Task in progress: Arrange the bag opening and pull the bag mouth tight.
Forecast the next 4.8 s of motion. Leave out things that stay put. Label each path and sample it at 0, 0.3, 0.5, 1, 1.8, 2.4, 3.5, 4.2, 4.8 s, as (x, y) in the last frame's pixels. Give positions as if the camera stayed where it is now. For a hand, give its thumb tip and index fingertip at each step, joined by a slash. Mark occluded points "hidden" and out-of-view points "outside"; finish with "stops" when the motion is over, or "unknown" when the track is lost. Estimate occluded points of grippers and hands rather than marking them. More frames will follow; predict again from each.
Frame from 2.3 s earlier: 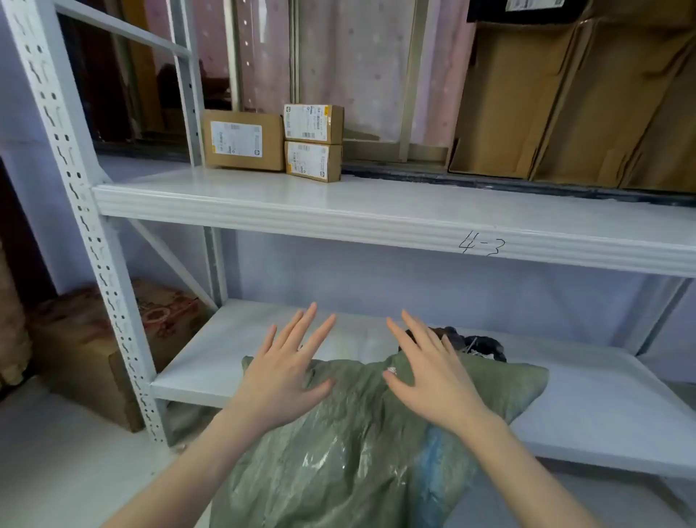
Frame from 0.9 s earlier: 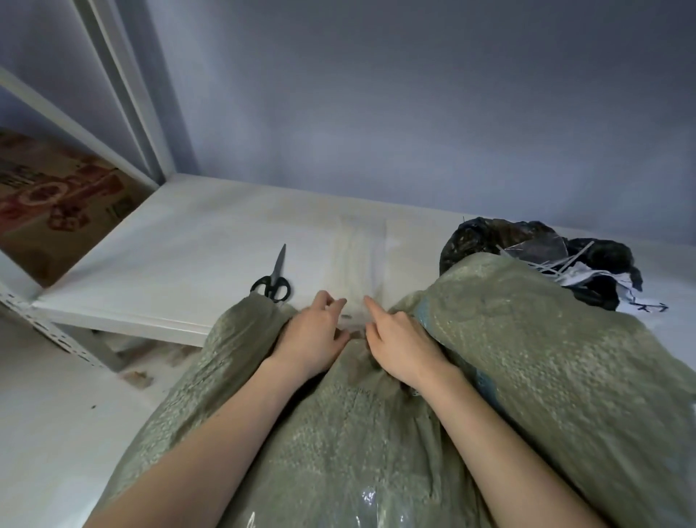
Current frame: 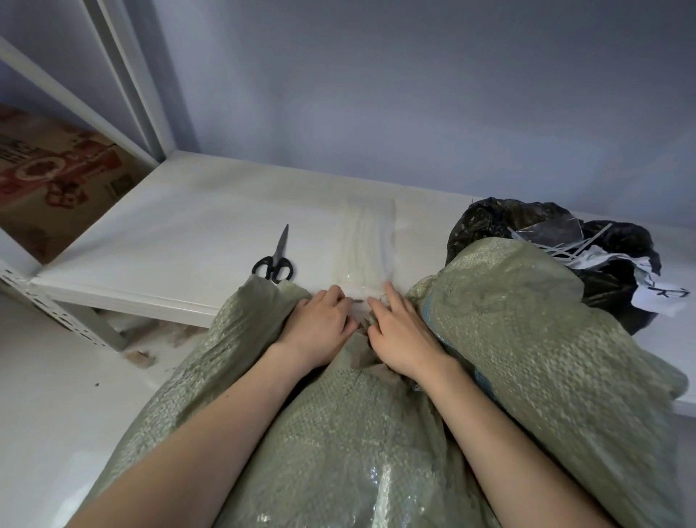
green woven sack: (391, 408) (391, 408) (391, 408) (391, 408) (391, 408) (391, 408) (353, 457) (391, 443) (401, 427)
white zip tie: hidden hidden hidden hidden (358, 283) (392, 302) (662, 331) outside outside
left hand: (353, 312)/(352, 297) (353, 312)/(356, 287) (354, 312)/(358, 275) (356, 310)/(354, 290) (355, 267)/(358, 267) (446, 172)/(444, 188) (652, 349)/(506, 286) outside outside/(520, 260)
right hand: (372, 319)/(369, 290) (371, 320)/(375, 282) (372, 322)/(373, 280) (373, 324)/(369, 285) (372, 320)/(368, 287) (379, 230)/(370, 237) (677, 338)/(642, 354) outside outside

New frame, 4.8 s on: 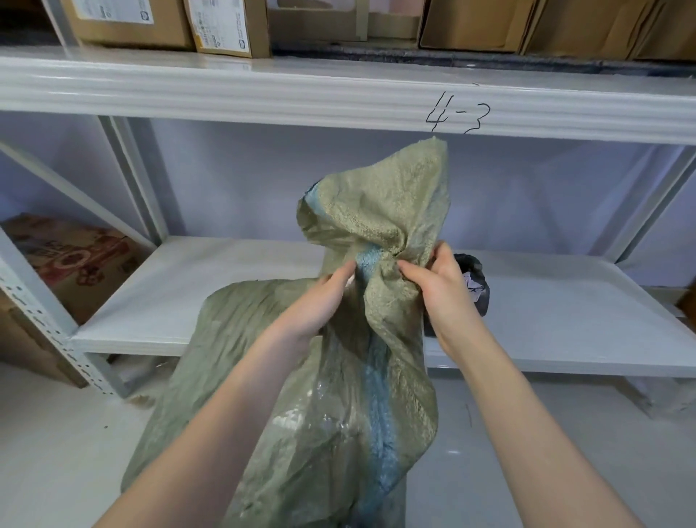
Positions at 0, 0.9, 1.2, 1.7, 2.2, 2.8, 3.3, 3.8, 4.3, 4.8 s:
green woven sack: (321, 370) (312, 366) (324, 366) (332, 371) (331, 379) (327, 380) (330, 381) (328, 381) (335, 379) (330, 381)
white zip tie: (415, 285) (385, 274) hidden hidden hidden hidden hidden hidden hidden hidden
left hand: (365, 254)/(353, 274) (322, 205)/(318, 207) (334, 211)/(359, 210) (319, 235)/(318, 251) (307, 286)/(339, 270) (297, 259)/(303, 290) (305, 274)/(321, 245) (313, 270)/(317, 235) (377, 299)/(380, 266) (364, 318)/(368, 264)
right hand: (396, 260)/(405, 244) (350, 253)/(372, 270) (308, 280)/(343, 242) (345, 293)/(363, 250) (304, 274)/(337, 259) (337, 293)/(358, 258) (326, 284)/(342, 258) (323, 292)/(330, 261) (324, 276)/(344, 251) (321, 272)/(327, 253)

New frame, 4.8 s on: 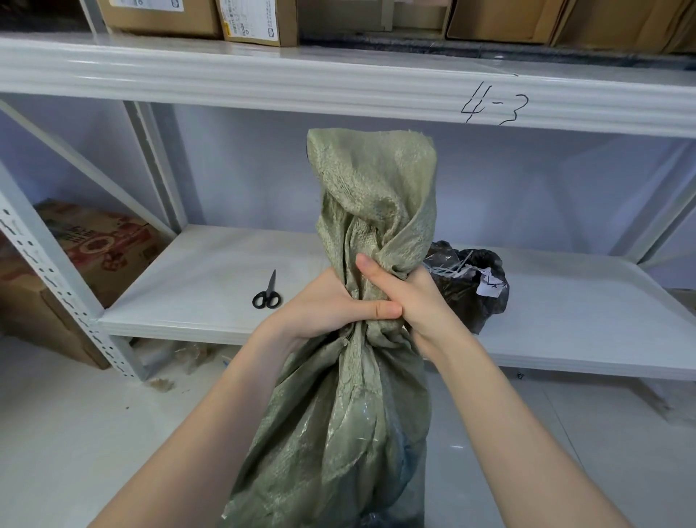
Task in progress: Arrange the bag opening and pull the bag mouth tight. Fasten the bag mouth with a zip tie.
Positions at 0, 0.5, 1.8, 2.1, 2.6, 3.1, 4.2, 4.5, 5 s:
green woven sack: (350, 370) (343, 367) (340, 374) (339, 377) (340, 381) (341, 383) (340, 389) (339, 382) (344, 385)
white zip tie: hidden hidden (398, 257) (370, 268) (373, 261) (373, 266) (364, 281) stops
left hand: (395, 308)/(401, 254) (371, 269)/(380, 256) (353, 246)/(358, 259) (362, 270)/(371, 244) (359, 250)/(359, 246) (359, 253)/(359, 248) (356, 275)/(329, 285) (355, 280)/(326, 284) (347, 279)/(341, 292)
right hand: (355, 261)/(359, 242) (386, 249)/(374, 254) (455, 232)/(438, 240) (377, 253)/(368, 263) (370, 262)/(369, 283) (367, 268)/(361, 270) (348, 287)/(334, 265) (351, 285)/(335, 266) (362, 289)/(356, 277)

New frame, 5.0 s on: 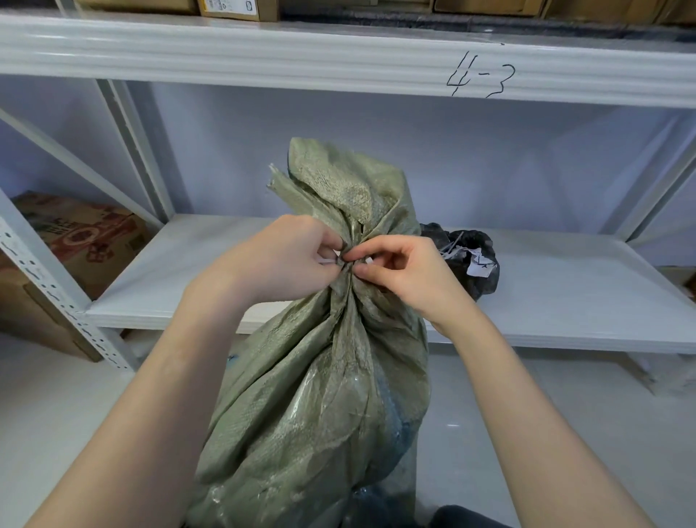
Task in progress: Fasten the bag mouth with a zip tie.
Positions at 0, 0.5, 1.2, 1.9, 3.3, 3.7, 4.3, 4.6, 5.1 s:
white zip tie: (350, 259) (349, 252) (358, 237) (360, 246) (359, 257) (361, 255) (356, 244) (364, 248) (361, 250)
left hand: (332, 260)/(326, 273) (338, 242)/(356, 220) (366, 240)/(352, 245) (355, 239)/(347, 246) (375, 258)/(369, 254) (363, 252)/(359, 251) (345, 247)/(348, 245) (352, 247)/(355, 246) (350, 252)/(352, 249)
right hand: (349, 269)/(341, 257) (349, 267)/(347, 255) (362, 260)/(376, 249) (366, 257)/(379, 248) (371, 246)/(380, 238) (378, 245)/(383, 239) (351, 245)/(364, 248) (353, 244)/(359, 262) (362, 244)/(369, 260)

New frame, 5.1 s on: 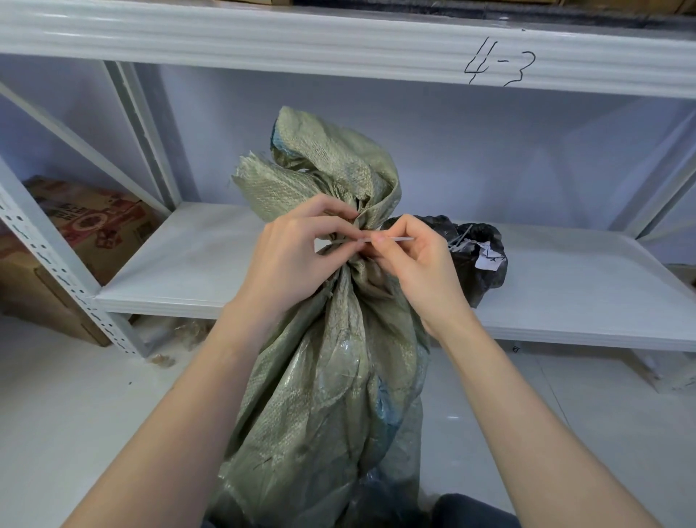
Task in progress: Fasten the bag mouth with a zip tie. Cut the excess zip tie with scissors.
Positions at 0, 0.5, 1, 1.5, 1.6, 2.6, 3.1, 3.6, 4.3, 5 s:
white zip tie: (374, 238) (373, 232) (378, 239) (380, 237) (380, 237) (388, 237) (384, 234) (359, 239) stops
left hand: (363, 240)/(365, 238) (351, 238)/(354, 236) (356, 243)/(358, 244) (358, 245)/(354, 243) (357, 246)/(354, 243) (355, 251)/(351, 250) (365, 253)/(362, 233) (308, 240)/(310, 196) (234, 275)/(233, 249) (280, 280)/(273, 261)
right hand: (375, 232)/(382, 249) (363, 234)/(365, 235) (366, 236)/(364, 242) (373, 228)/(372, 239) (376, 229)/(375, 238) (402, 227)/(397, 238) (384, 221)/(397, 204) (345, 184)/(353, 136) (243, 252)/(239, 227) (271, 276)/(268, 253)

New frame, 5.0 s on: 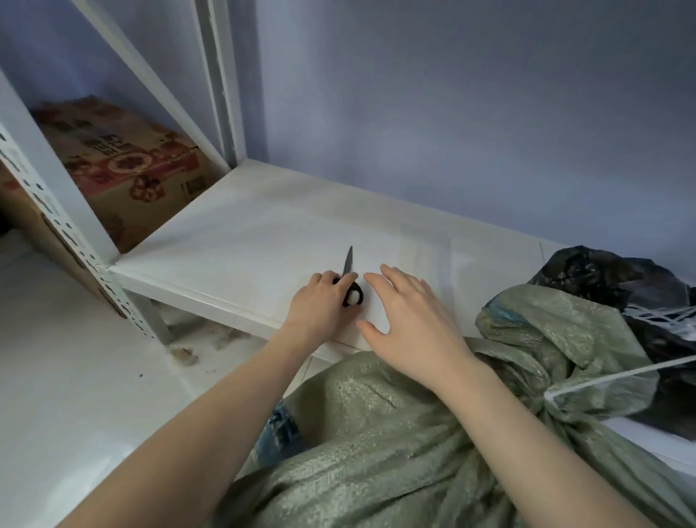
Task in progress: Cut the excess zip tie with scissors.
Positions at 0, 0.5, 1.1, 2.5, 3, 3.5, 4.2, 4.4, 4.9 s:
white zip tie: (604, 380) (604, 380) hidden (548, 304) (576, 290) (598, 297) (615, 296) (616, 297) (628, 301)
black-handled scissors: (347, 280) (425, 201) hidden outside outside outside outside outside outside
left hand: (359, 302)/(352, 270) (457, 271)/(405, 189) unknown
right hand: (360, 311)/(361, 269) (500, 264)/(473, 242) unknown

